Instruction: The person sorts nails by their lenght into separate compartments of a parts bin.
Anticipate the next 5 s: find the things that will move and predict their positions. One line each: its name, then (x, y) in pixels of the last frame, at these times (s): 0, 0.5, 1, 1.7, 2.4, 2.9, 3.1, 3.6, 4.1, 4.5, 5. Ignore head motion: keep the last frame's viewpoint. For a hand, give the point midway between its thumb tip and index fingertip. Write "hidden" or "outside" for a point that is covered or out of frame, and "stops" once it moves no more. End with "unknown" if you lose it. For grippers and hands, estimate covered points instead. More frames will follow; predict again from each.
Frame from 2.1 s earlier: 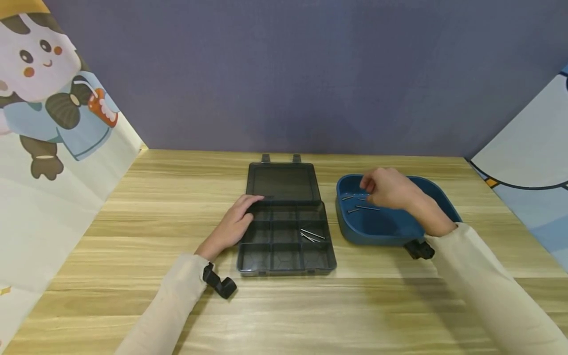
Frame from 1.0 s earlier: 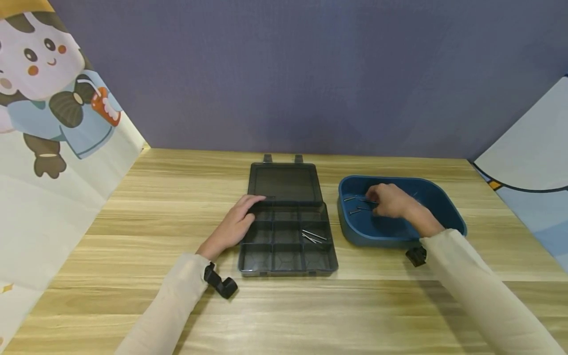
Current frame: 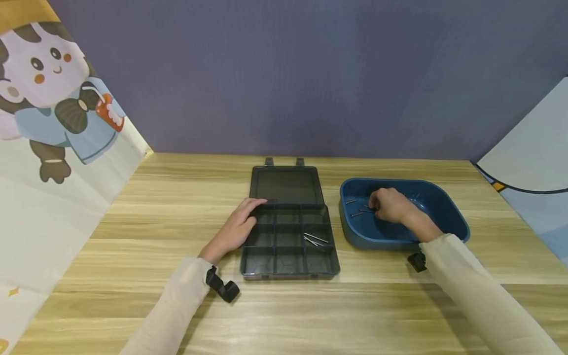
right hand: (377, 213) (378, 215) (378, 215) (376, 214) (383, 210) (386, 204) (386, 202) (385, 203) (388, 204) (384, 208) (372, 209)

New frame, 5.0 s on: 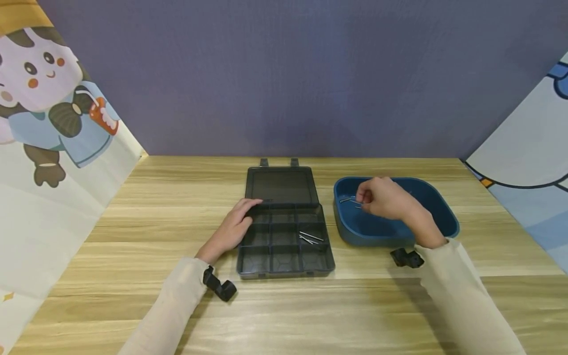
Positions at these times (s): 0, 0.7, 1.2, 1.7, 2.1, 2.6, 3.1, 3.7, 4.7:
long silver nail: (356, 202) (339, 205) (326, 209) (315, 214) (309, 219) (307, 227) (307, 235) stops
right hand: (365, 207) (345, 208) (332, 212) (321, 218) (313, 223) (314, 230) (313, 231) (319, 222) (355, 198)

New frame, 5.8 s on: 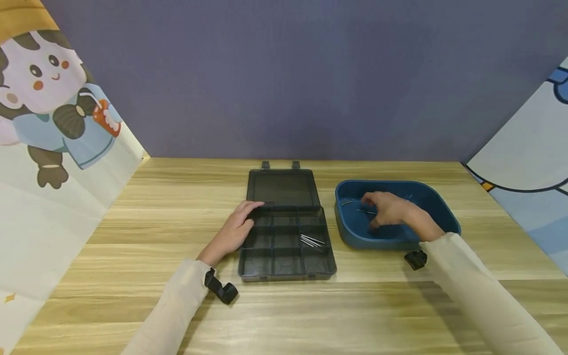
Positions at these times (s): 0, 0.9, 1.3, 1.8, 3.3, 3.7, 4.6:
long silver nail: (367, 211) (364, 220) (362, 220) (359, 220) (355, 208) (351, 208) (327, 213)
right hand: (367, 217) (375, 222) (375, 224) (377, 223) (366, 213) (361, 214) (335, 217)

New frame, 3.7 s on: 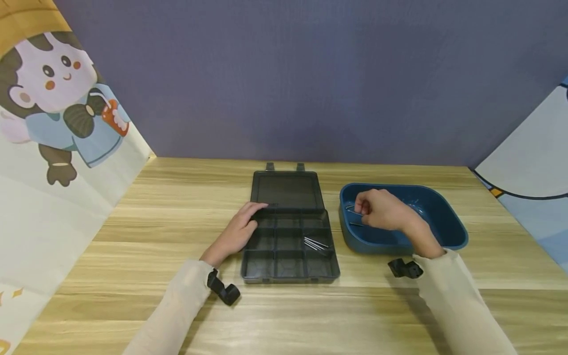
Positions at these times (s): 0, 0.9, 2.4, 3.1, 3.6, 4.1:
long silver nail: (355, 212) (330, 216) (313, 243) stops
right hand: (365, 218) (339, 221) (321, 236) (332, 219) (354, 203) (355, 213)

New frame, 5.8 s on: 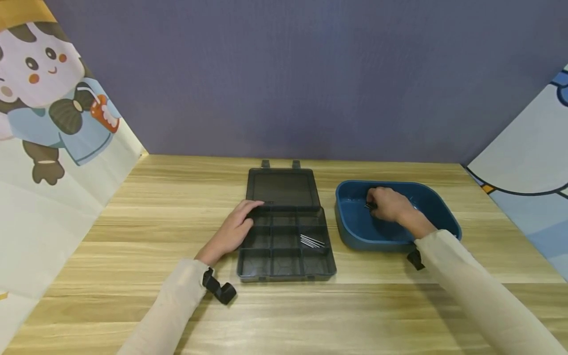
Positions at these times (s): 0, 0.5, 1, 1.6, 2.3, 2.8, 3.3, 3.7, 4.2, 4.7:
short silver nail: hidden hidden hidden (368, 210) (373, 206) (379, 202) (370, 204) (364, 204) (353, 208) (340, 216)
right hand: (373, 209) (375, 209) (375, 211) (376, 211) (381, 207) (383, 202) (371, 206) (366, 205) (356, 210) (344, 218)

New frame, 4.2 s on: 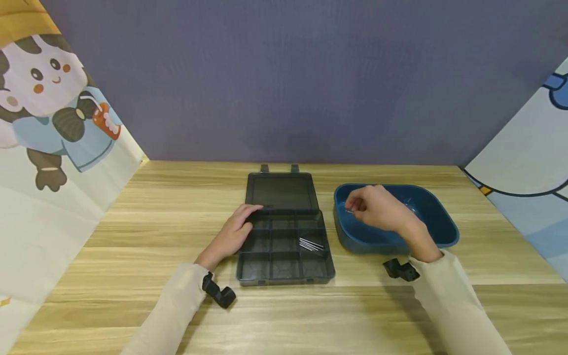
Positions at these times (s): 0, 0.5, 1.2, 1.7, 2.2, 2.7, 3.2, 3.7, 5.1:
short silver nail: (351, 211) (338, 219) (321, 231) (312, 243) (308, 256) hidden hidden hidden hidden
right hand: (354, 213) (342, 220) (324, 232) (316, 246) (313, 258) (312, 256) (335, 236) (371, 217) (406, 225)

